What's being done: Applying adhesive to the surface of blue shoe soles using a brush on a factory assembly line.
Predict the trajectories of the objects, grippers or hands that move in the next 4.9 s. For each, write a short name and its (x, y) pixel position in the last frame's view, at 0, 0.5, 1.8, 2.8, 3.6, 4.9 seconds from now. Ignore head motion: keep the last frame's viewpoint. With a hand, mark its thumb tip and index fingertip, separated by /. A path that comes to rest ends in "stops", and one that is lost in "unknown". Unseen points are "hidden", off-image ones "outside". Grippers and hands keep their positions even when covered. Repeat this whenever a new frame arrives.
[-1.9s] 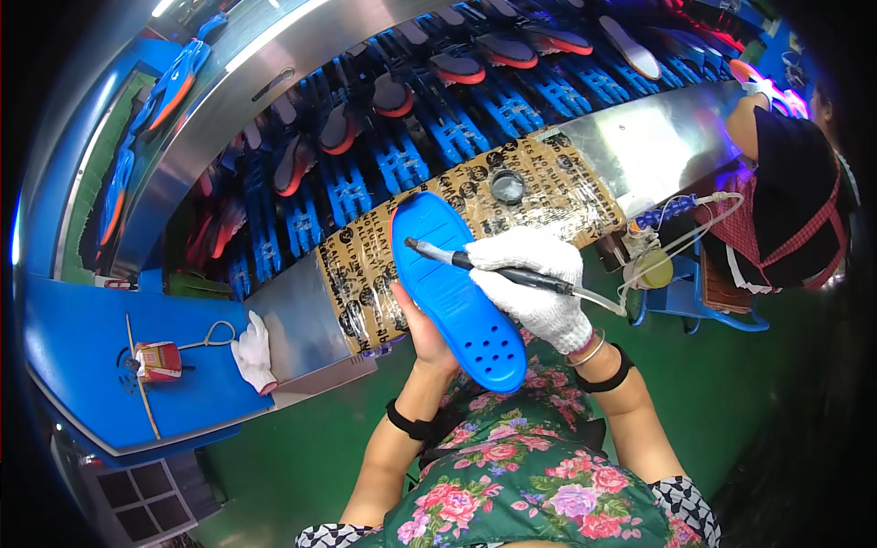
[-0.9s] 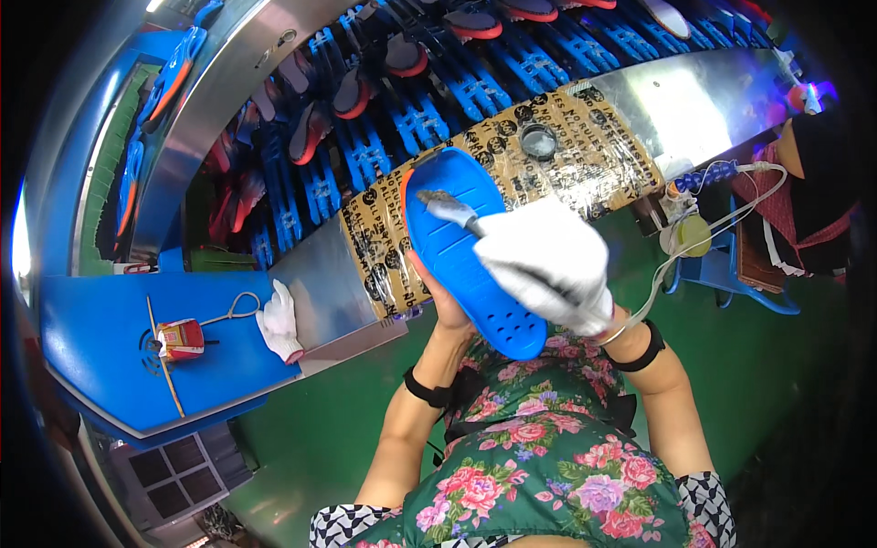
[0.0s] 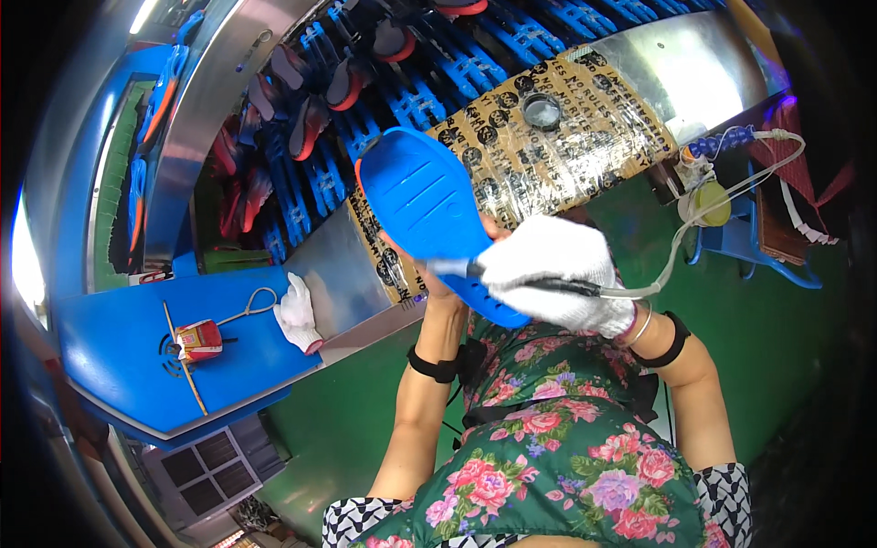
glue brush with tube: (504, 275) (498, 301) (508, 314) (520, 215) (493, 207) (504, 242)
blue shoe sole: (438, 227) (418, 217) (477, 221) (479, 239) (497, 222) (432, 183)
left hand: (372, 243)/(483, 224) (369, 238)/(461, 220) (396, 186)/(503, 196) (420, 253)/(481, 228) (464, 263)/(514, 226) (402, 225)/(471, 164)
right hand: (501, 296)/(488, 282) (494, 321)/(479, 310) (512, 339)/(497, 330) (529, 212)/(519, 198) (505, 242)/(475, 222) (509, 266)/(500, 252)

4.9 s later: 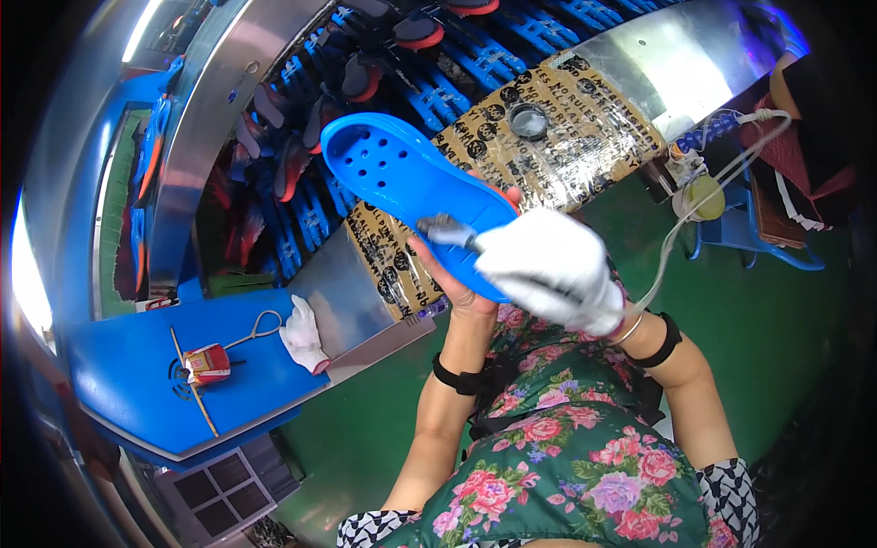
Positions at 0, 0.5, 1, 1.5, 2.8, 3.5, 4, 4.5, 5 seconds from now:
glue brush with tube: (496, 255) (515, 279) (510, 314) (512, 328) (506, 327) (544, 141) (560, 190) (508, 214) (522, 221)
blue shoe sole: (425, 200) (422, 198) (434, 190) (463, 185) (472, 183) (498, 212) (347, 223) (162, 119) (168, 107)
left hand: (397, 243)/(462, 178) (384, 238)/(461, 173) (397, 237)/(468, 180) (399, 232)/(488, 179) (398, 220)/(502, 183) (442, 233)/(517, 210) (297, 303)/(369, 209) (160, 171)/(164, 128) (186, 115)/(119, 148)
right hand: (503, 278)/(492, 265) (509, 305)/(501, 289) (510, 325)/(502, 313) (515, 335)/(506, 326) (507, 335)/(500, 325) (545, 154)/(530, 135) (572, 199)/(563, 177) (508, 217)/(502, 204) (521, 219)/(515, 208)

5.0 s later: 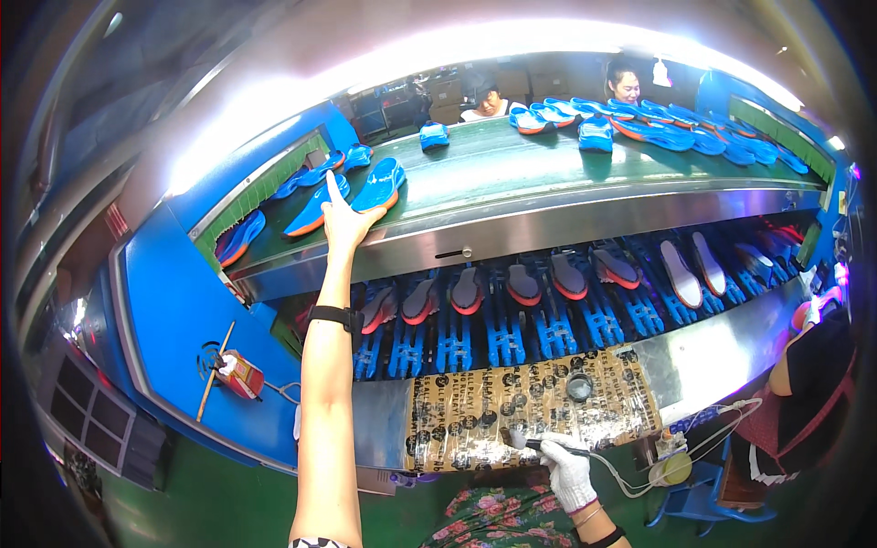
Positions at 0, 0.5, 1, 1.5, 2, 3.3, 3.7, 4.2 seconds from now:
glue brush with tube: (545, 447) (572, 432) (590, 434) (577, 433) (587, 422) (536, 433) (534, 421) (500, 458)
blue shoe sole: (595, 134) (595, 134) (596, 133) (603, 145) (491, 169) (508, 451) (514, 450) (491, 450)
left hand: (385, 212)/(326, 170) (547, 195)/(529, 147) (588, 164)/(573, 138) (586, 175)/(574, 142) (479, 200)/(457, 184) (466, 432)/(515, 425) (469, 438)/(513, 424) (443, 442)/(497, 431)
right hand: (546, 445)/(545, 437) (573, 433)/(573, 424) (589, 434)/(588, 426) (576, 431)/(574, 424) (586, 419)/(585, 411) (533, 440)/(536, 426) (533, 437)/(530, 421) (497, 471)/(493, 459)

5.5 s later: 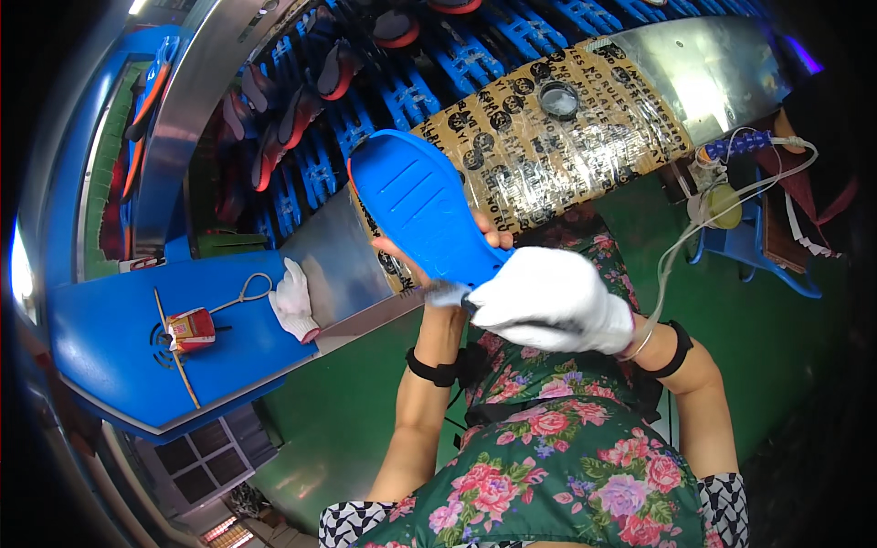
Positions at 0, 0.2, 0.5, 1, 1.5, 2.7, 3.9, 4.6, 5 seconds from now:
glue brush with tube: (493, 311) (495, 282) (505, 283) (523, 317) (508, 307) (520, 207) (519, 218) (504, 253) (507, 295)
blue shoe sole: (429, 222) (422, 217) (417, 212) (423, 205) (471, 207) (476, 235) (456, 214) (420, 189) (419, 186)
left hand: (366, 244)/(461, 195) (360, 245)/(456, 192) (352, 242)/(437, 179) (347, 218)/(445, 170) (378, 181)/(495, 176) (433, 267)/(495, 226) (432, 244)/(483, 201) (388, 220)/(464, 163) (382, 214)/(469, 164)
right hand: (499, 328)/(485, 314) (503, 304)/(487, 299) (511, 304)/(502, 291) (520, 334)/(514, 324) (520, 323)/(505, 317) (521, 217)/(513, 194) (519, 248)/(513, 220) (508, 276)/(498, 266) (506, 312)/(490, 305)

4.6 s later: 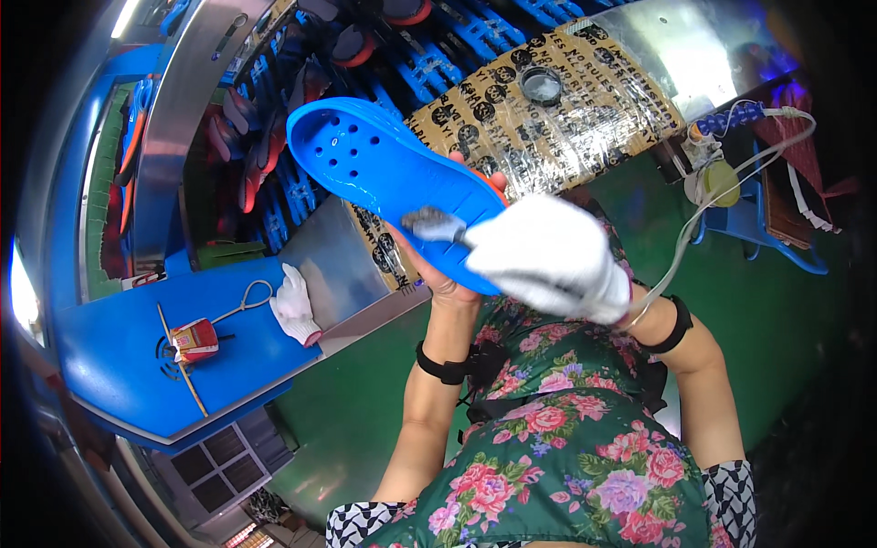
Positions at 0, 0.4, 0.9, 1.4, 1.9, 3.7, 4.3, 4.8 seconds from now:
glue brush with tube: (486, 248) (494, 290) (509, 262) (507, 287) (509, 324) (524, 183) (550, 171) (575, 150)
blue shoe sole: (404, 189) (403, 186) (426, 170) (468, 176) (485, 171) (132, 86) (155, 77) (143, 101)
left hand: (375, 223)/(447, 160) (368, 217)/(451, 160) (383, 216)/(464, 160) (394, 205)/(488, 173) (395, 215)/(498, 175) (121, 159)/(139, 124) (161, 103)/(101, 149) unknown
right hand: (493, 271)/(480, 262) (495, 307)/(476, 301) (508, 283)/(502, 267) (519, 310)/(499, 304) (515, 341)/(505, 332) (530, 184)/(524, 170) (547, 171)/(542, 158) (573, 153)/(563, 140)

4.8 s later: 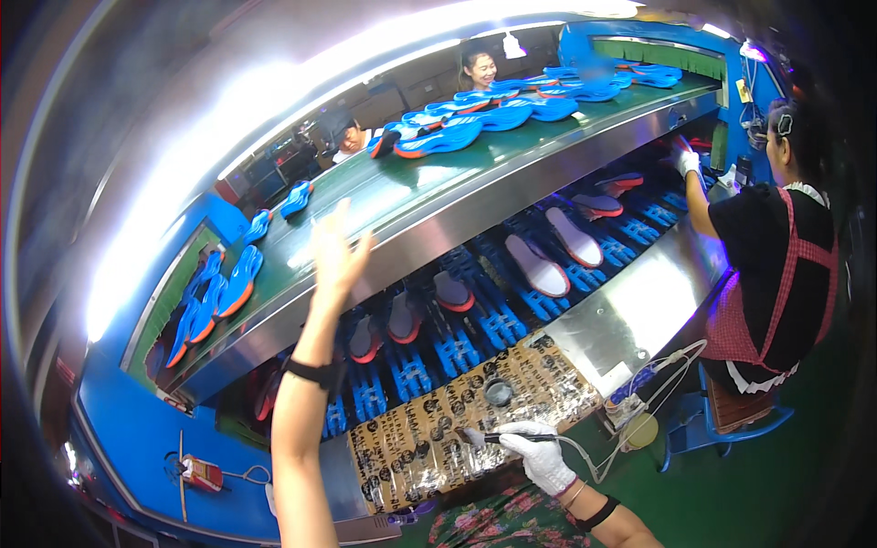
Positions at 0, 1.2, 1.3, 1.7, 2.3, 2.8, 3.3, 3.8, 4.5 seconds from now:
glue brush with tube: (507, 437) (522, 423) (515, 425) (502, 427) (438, 458) (427, 446) (421, 466) (423, 499) (441, 499)
blue shoe sole: (385, 142) (377, 160) (353, 181) (285, 311) (459, 467) (452, 474) (448, 481) (429, 477) (411, 465)
left hand: (367, 238)/(345, 201) (362, 163)/(356, 159) (326, 198)/(325, 186) (287, 352)/(265, 332) (401, 468)/(455, 450) (388, 469)/(434, 443) (384, 476)/(433, 449) (380, 484)/(428, 455) (357, 463)/(428, 451)
right hand: (505, 439)/(500, 430) (519, 426)/(514, 419) (513, 427)/(508, 418) (499, 426)/(495, 418) (439, 468)/(435, 452) (430, 458)/(422, 444) (430, 484)/(412, 473) (433, 512)/(419, 502) (442, 507)/(436, 499)

